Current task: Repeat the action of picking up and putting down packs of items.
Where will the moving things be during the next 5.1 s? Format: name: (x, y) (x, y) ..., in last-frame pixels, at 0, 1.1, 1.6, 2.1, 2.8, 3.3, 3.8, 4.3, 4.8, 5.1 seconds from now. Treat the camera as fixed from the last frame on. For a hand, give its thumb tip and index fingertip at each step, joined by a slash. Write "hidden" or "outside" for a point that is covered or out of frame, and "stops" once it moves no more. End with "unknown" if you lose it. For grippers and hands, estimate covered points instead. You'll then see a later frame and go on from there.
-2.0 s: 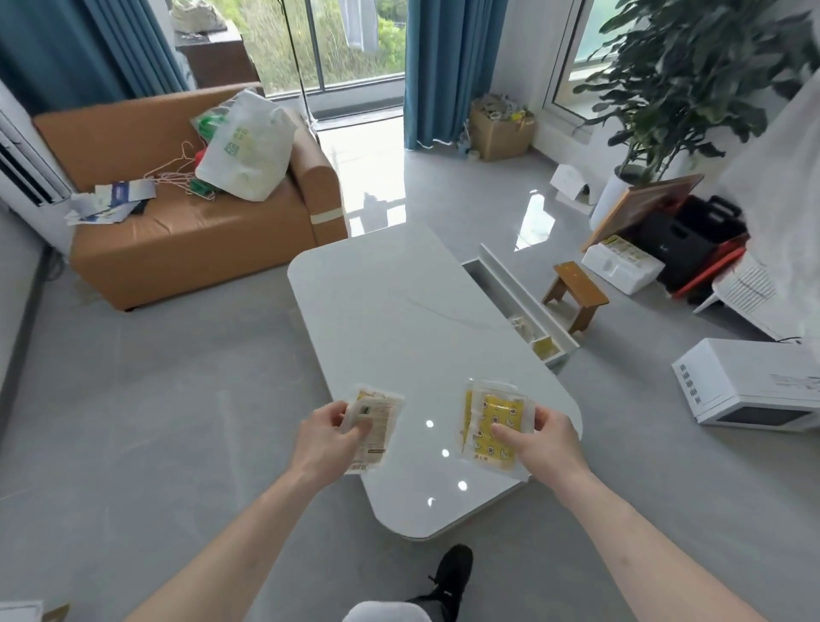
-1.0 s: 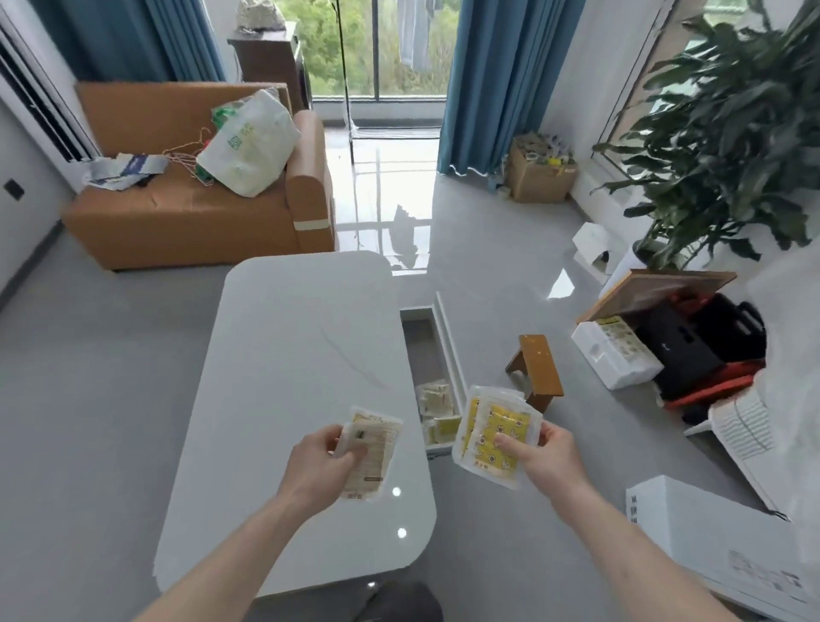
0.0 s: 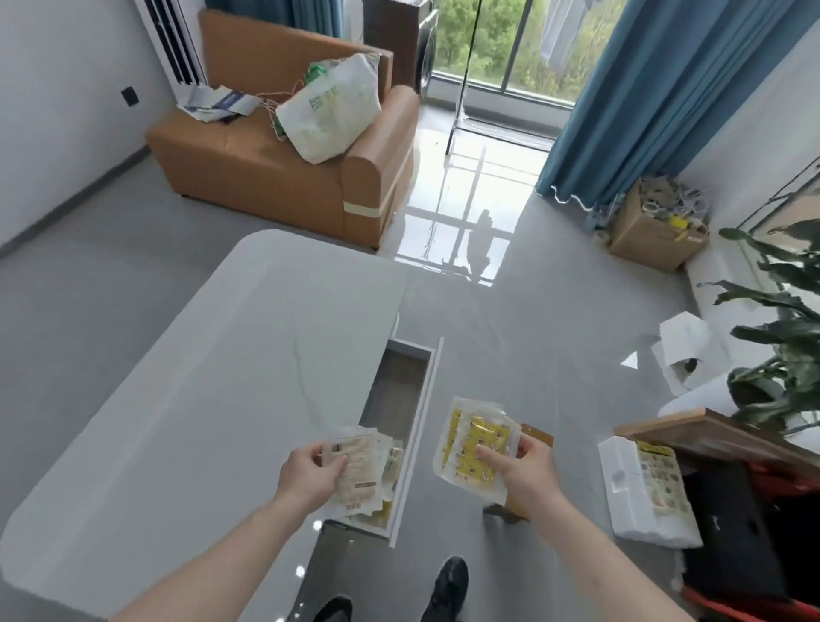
bunch of beige packets: (359, 469) (394, 422) (390, 423) (393, 419) (383, 399) hidden hidden hidden hidden hidden
bunch of yellow packets: (477, 449) (443, 388) (441, 390) (437, 387) (422, 396) (433, 391) (423, 386) (408, 398) (410, 394) (403, 401)
yellow patterned packet: hidden hidden hidden hidden hidden hidden hidden (390, 392) (391, 407) (386, 409)
left hand: (346, 457)/(346, 456) (384, 425)/(385, 429) (379, 432)/(385, 440) (390, 433)/(387, 433) (403, 400)/(406, 398) (390, 412)/(391, 416) (385, 430)/(379, 431) (390, 402)/(392, 401) (386, 423)/(386, 424) (383, 426)/(381, 431)
right hand: (475, 449)/(483, 439) (440, 388)/(442, 385) (438, 391)/(439, 387) (435, 386)/(435, 383) (424, 392)/(421, 392) (433, 391)/(431, 390) (424, 383)/(422, 382) (405, 396)/(403, 394) stops

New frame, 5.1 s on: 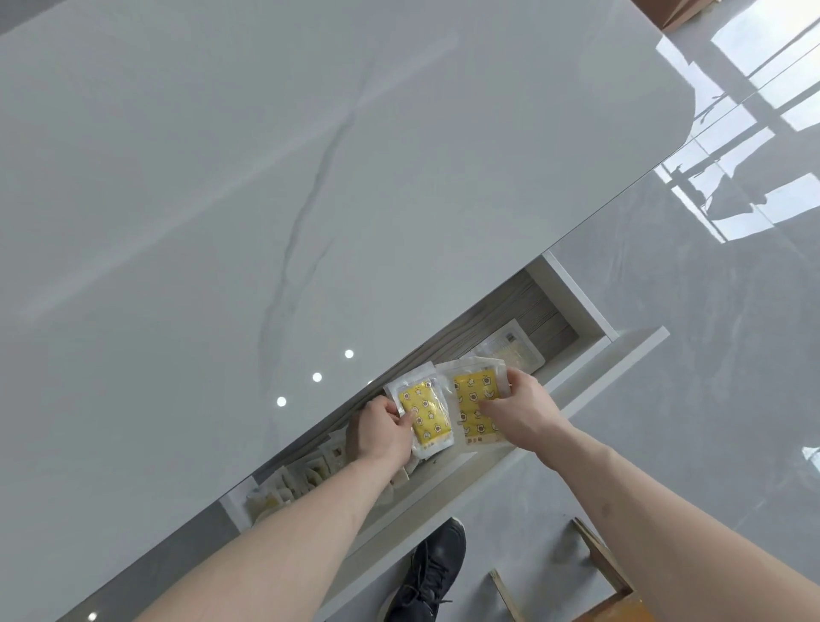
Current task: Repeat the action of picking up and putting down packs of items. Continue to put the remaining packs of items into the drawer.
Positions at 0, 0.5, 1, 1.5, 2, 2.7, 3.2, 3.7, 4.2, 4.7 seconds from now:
bunch of yellow packets: (477, 403) (429, 399) (438, 379) (438, 379) (438, 379) (438, 379) (438, 379) (438, 379) hidden hidden
single beige packet: (509, 349) (509, 349) (489, 352) (468, 366) (403, 414) (417, 445) (417, 445) hidden hidden hidden
left hand: (410, 410)/(401, 415) (384, 424)/(386, 410) (383, 423)/(388, 402) (352, 450)/(363, 437) (346, 480)/(360, 473) outside unknown
right hand: (485, 402)/(480, 382) (468, 418)/(466, 372) (475, 369)/(515, 329) (492, 366)/(488, 351) (428, 447)/(390, 385) outside unknown

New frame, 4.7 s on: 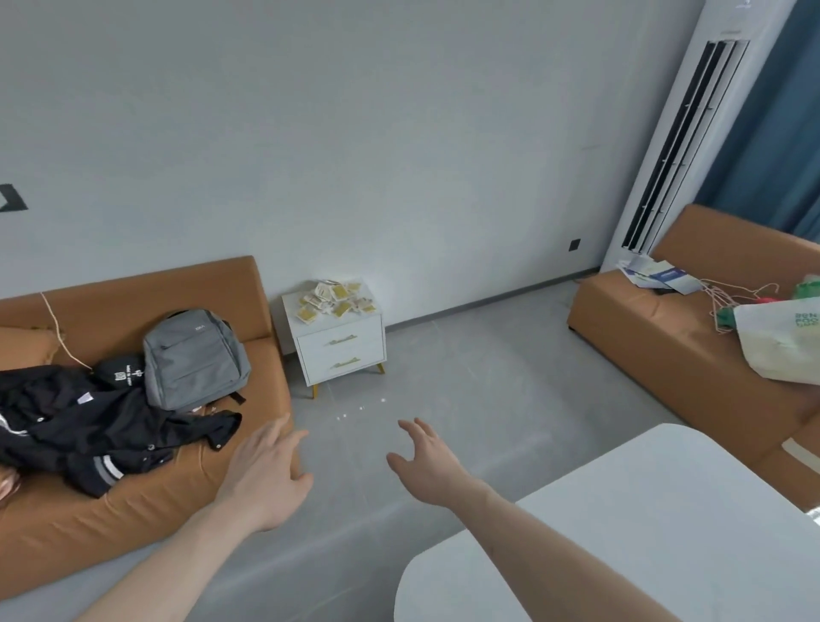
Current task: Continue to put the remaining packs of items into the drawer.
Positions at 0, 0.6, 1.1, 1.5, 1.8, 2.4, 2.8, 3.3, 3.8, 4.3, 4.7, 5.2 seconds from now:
bunch of beige and yellow packets: hidden hidden hidden hidden (334, 282) (334, 282) (334, 282) (338, 280) (323, 264) (317, 270) (316, 273) (311, 268)
small stack of yellow packets: hidden hidden (340, 291) (340, 291) (340, 291) (340, 291) (340, 291) (339, 291) (353, 278) (352, 286) (352, 287) (350, 269)
left hand: (310, 466)/(305, 423) (280, 330)/(285, 311) (307, 278)/(309, 267) (297, 261)/(296, 254) (295, 254)/(294, 251) (316, 255)/(319, 254) (333, 280)/(337, 274) (330, 276)/(339, 274) (319, 257)/(324, 255) (315, 261)/(312, 265) (313, 264)/(313, 265) (308, 261)/(305, 262)
right hand: (392, 451)/(404, 418) (348, 326)/(364, 313) (358, 274)/(371, 267) (347, 251)/(356, 246) (351, 246)/(359, 244) (343, 257)/(348, 256) (341, 283)/(347, 281) (340, 291)/(344, 288) (355, 277)/(358, 279) (358, 288)/(362, 287) (348, 285)/(362, 288) (349, 271)/(351, 272)

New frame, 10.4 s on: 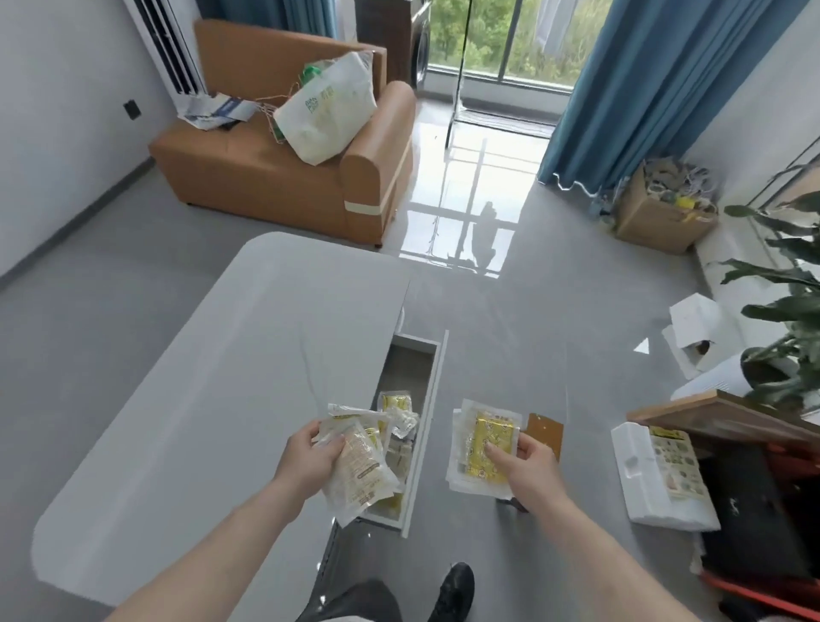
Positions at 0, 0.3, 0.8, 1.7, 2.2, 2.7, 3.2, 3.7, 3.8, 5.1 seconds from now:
bunch of beige and yellow packets: (359, 463) (374, 447) (393, 407) (414, 380) (407, 381) (410, 378) (410, 369) stops
small stack of yellow packets: (487, 449) (476, 407) (460, 373) (455, 370) (454, 366) (454, 373) (451, 361) (441, 350) (434, 347) (412, 356)
left hand: (341, 437)/(345, 429) (356, 416)/(361, 409) (378, 378)/(380, 376) (406, 364)/(407, 352) (400, 363)/(396, 354) (408, 373)/(386, 361) (404, 358)/(391, 348) (410, 365)/(405, 365) (408, 364)/(404, 358) (365, 369)/(361, 351)
right hand: (485, 444)/(486, 437) (475, 401)/(475, 397) (458, 363)/(457, 362) (453, 366)/(452, 364) (452, 360)/(451, 358) (453, 367)/(451, 364) (450, 356)/(448, 353) (442, 345)/(438, 344) (436, 341)/(432, 341) (428, 357)/(421, 343)

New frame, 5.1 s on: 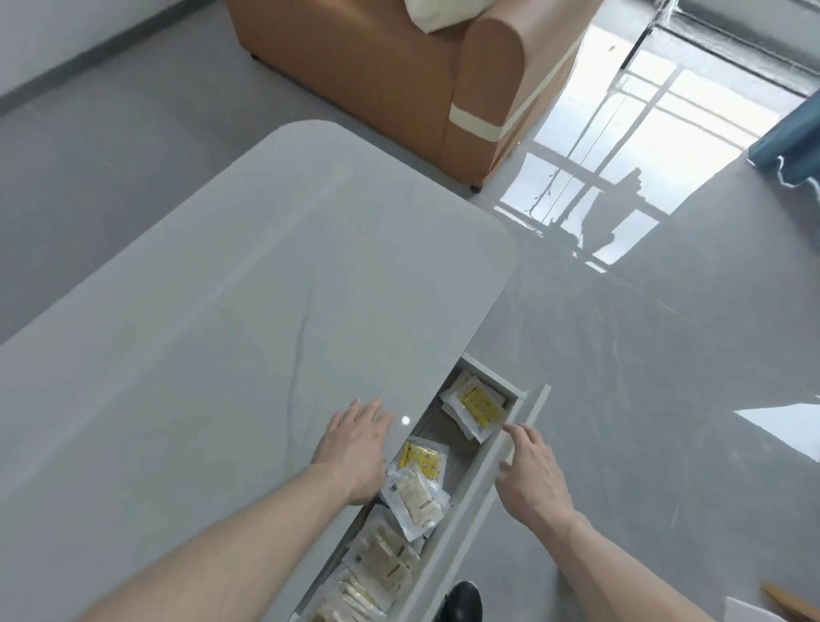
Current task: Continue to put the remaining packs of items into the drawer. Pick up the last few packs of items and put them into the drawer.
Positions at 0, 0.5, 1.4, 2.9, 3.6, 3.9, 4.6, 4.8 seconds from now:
left hand: (382, 449)/(389, 402) outside unknown
right hand: (515, 471)/(507, 426) outside unknown

